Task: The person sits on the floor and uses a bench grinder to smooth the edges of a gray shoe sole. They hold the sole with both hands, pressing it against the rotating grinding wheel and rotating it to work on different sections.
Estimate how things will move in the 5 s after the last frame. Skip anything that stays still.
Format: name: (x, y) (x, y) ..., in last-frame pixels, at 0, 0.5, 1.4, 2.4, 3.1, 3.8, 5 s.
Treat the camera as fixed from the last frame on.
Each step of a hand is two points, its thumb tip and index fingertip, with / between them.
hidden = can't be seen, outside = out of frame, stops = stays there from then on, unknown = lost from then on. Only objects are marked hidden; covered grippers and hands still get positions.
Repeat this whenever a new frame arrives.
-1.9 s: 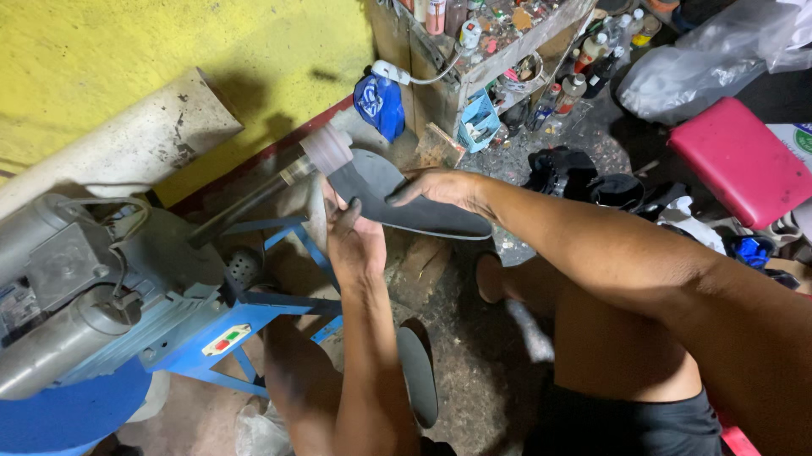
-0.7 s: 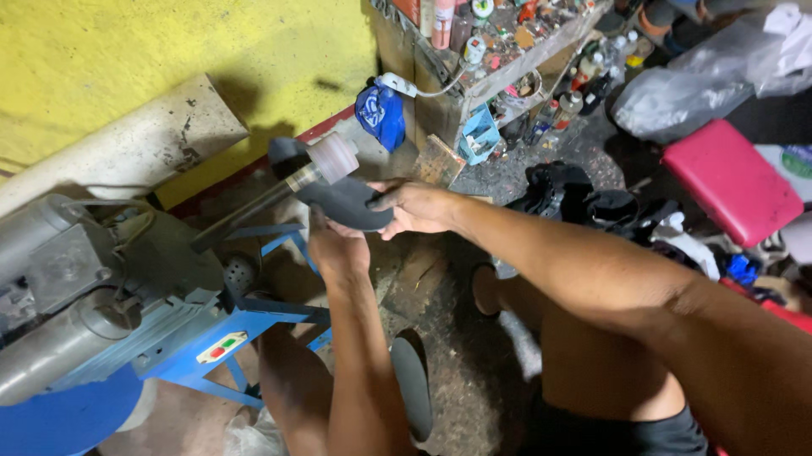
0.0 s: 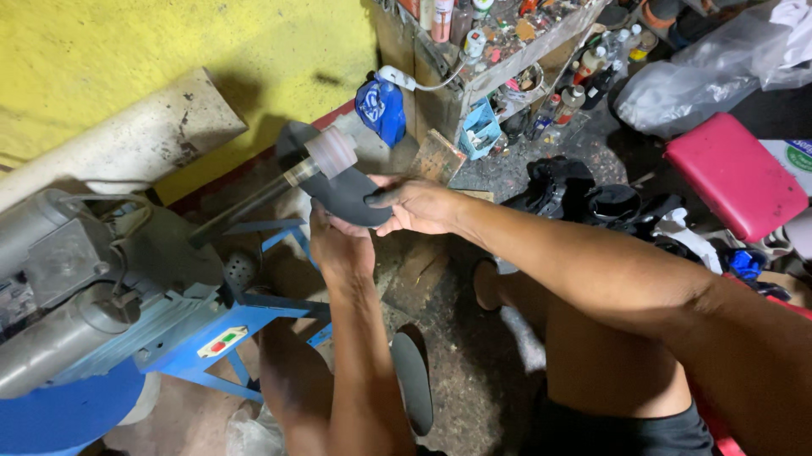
gray shoe sole: (332, 186) (324, 170) (333, 181) (352, 203) (350, 188) (349, 193) (354, 200)
right hand: (368, 202)/(344, 188) (361, 187)/(340, 176) (357, 193)/(333, 183) (360, 203)/(340, 185) (371, 200)/(348, 186) (367, 198)/(337, 182) (353, 193)/(335, 187)

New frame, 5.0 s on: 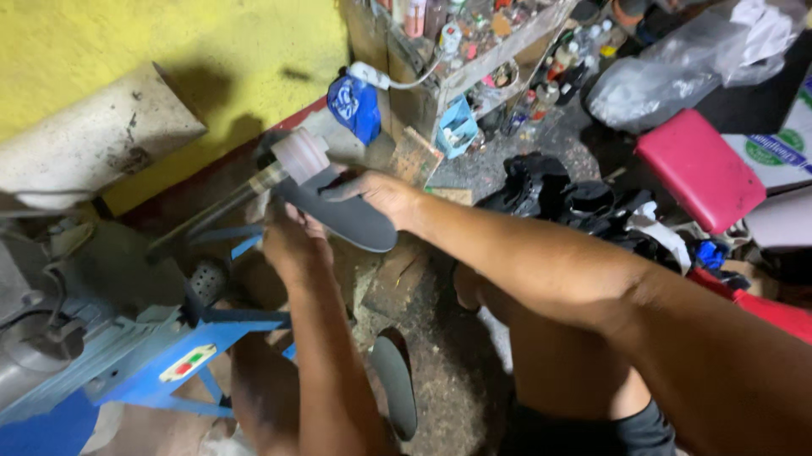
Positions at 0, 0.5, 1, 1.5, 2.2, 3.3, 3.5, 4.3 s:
gray shoe sole: (325, 203) (336, 211) (324, 208) (336, 211) (334, 210) (343, 206) (345, 216) (347, 212)
left hand: (273, 200)/(282, 186) (280, 212)/(283, 197) (263, 201)/(270, 191) (285, 213)/(288, 195) (283, 203)/(279, 186) (285, 199)/(284, 183) (281, 200)/(288, 188) (274, 199)/(293, 185)
right hand: (322, 196)/(304, 190) (342, 215)/(321, 198) (319, 205)/(309, 188) (335, 206)/(320, 202) (341, 209)/(318, 198) (344, 198)/(332, 197) (344, 209)/(326, 190) (344, 202)/(334, 175)

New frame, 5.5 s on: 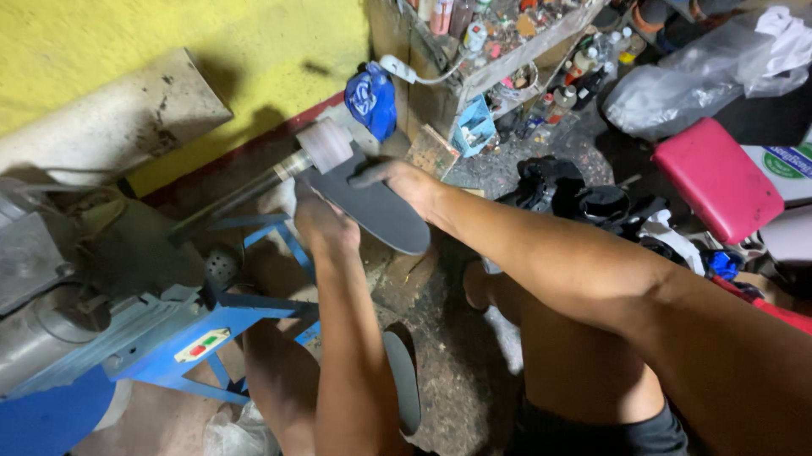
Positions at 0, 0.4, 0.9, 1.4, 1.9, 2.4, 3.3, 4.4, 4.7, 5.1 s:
gray shoe sole: (363, 200) (374, 199) (367, 219) (373, 216) (373, 220) (390, 224) (363, 203) (379, 222) (364, 203) (366, 219)
left hand: (301, 175)/(319, 158) (307, 171)/(324, 156) (310, 189)/(313, 174) (304, 194)/(318, 174) (312, 195)/(327, 178) (333, 208)/(341, 199) (307, 174)/(328, 160) (339, 211)/(341, 200) (309, 169)/(335, 155) (319, 190)/(334, 182)
right hand: (355, 184)/(344, 186) (371, 190)/(358, 190) (346, 184)/(338, 191) (355, 195)/(346, 195) (343, 188)/(335, 191) (370, 202)/(356, 202) (363, 146)/(343, 158) (377, 174)/(366, 184) (369, 155)/(351, 166) (375, 173)/(364, 178)

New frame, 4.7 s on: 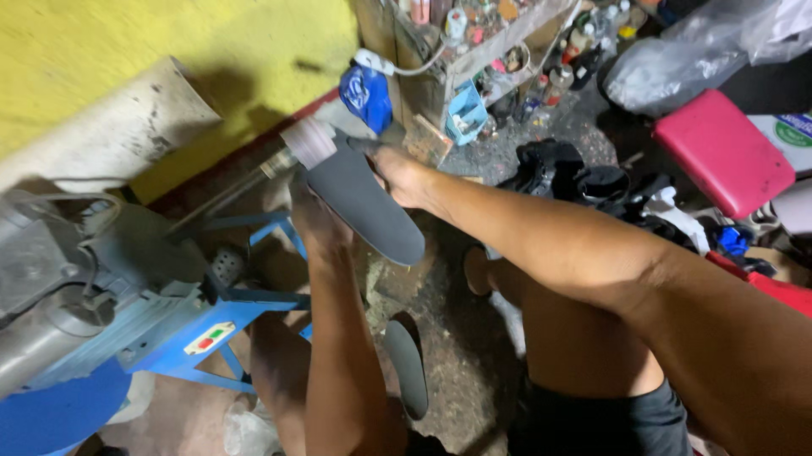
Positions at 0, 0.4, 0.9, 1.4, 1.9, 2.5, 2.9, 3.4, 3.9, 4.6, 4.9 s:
gray shoe sole: (362, 200) (364, 215) (389, 245) (425, 305) stops
gray shoe sole: (407, 369) (407, 369) (407, 369) (407, 369) (417, 365) (414, 319) (379, 294) (345, 273) (302, 212) (313, 199) (316, 201)
left hand: (301, 171)/(324, 156) (311, 190)/(325, 181) (333, 254)/(331, 264) (399, 362)/(398, 364) (426, 359)/(423, 360) (392, 333)/(392, 335) (344, 270)/(355, 271) (362, 260)/(372, 266) (333, 201)/(344, 207) (347, 189)/(349, 189) (353, 195)/(350, 195)
right hand: (359, 153)/(342, 165) (366, 170)/(356, 176) (379, 206)/(380, 216) (411, 241)/(390, 198) (437, 237)/(423, 193) (416, 237)/(408, 199) (408, 246)/(415, 251) (372, 222)/(375, 225) (344, 207)/(356, 215) (342, 191)/(364, 198) (347, 194)/(366, 196)

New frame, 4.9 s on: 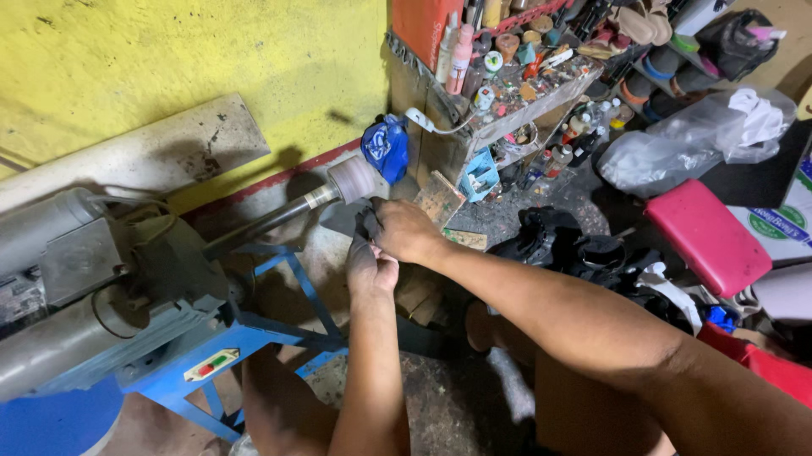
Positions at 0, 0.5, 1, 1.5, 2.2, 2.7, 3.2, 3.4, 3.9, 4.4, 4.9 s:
gray shoe sole: (354, 219) (355, 221) (365, 223) (352, 228) (341, 228) (340, 226) (356, 229) (366, 224) (408, 273) (374, 243) (384, 248)
left hand: (365, 227)/(363, 226) (361, 221)/(368, 216) (368, 221)/(374, 217) (357, 228)/(364, 237) (359, 218)/(363, 208) (356, 218)/(366, 212) (362, 219)/(371, 216) (368, 219)/(380, 213) (400, 254)/(395, 246) (331, 220)/(342, 207) (351, 219)/(373, 208)
right hand: (368, 222)/(383, 226) (371, 222)/(384, 223) (379, 219)/(387, 210) (379, 234)/(375, 227) (362, 216)/(378, 219) (366, 218)/(380, 223) (377, 231)/(386, 203) (401, 208)/(396, 201) (393, 219)/(392, 210) (363, 225)/(352, 207) (378, 233)/(358, 217)

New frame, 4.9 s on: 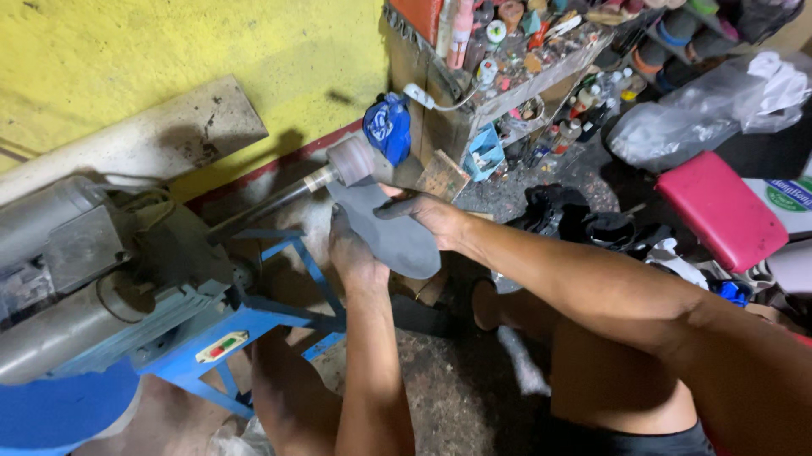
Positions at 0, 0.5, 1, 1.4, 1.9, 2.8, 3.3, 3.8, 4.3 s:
gray shoe sole: (383, 229) (378, 220) (386, 232) (387, 231) (398, 242) (409, 240) (374, 201) (394, 211) (397, 214)
left hand: (353, 201)/(375, 190) (337, 200)/(350, 185) (351, 227)/(355, 210) (353, 220)/(351, 202) (367, 235)/(365, 214) (379, 242)/(377, 230) (338, 197)/(363, 170) (351, 201)/(371, 176) (360, 198)/(370, 168)
right hand: (381, 215)/(361, 199) (365, 202)/(355, 192) (382, 225)/(356, 196) (366, 204)/(357, 196) (375, 226)/(359, 212) (396, 232)/(377, 212) (377, 200)/(358, 184) (396, 211)/(371, 192) (396, 214)/(369, 194)

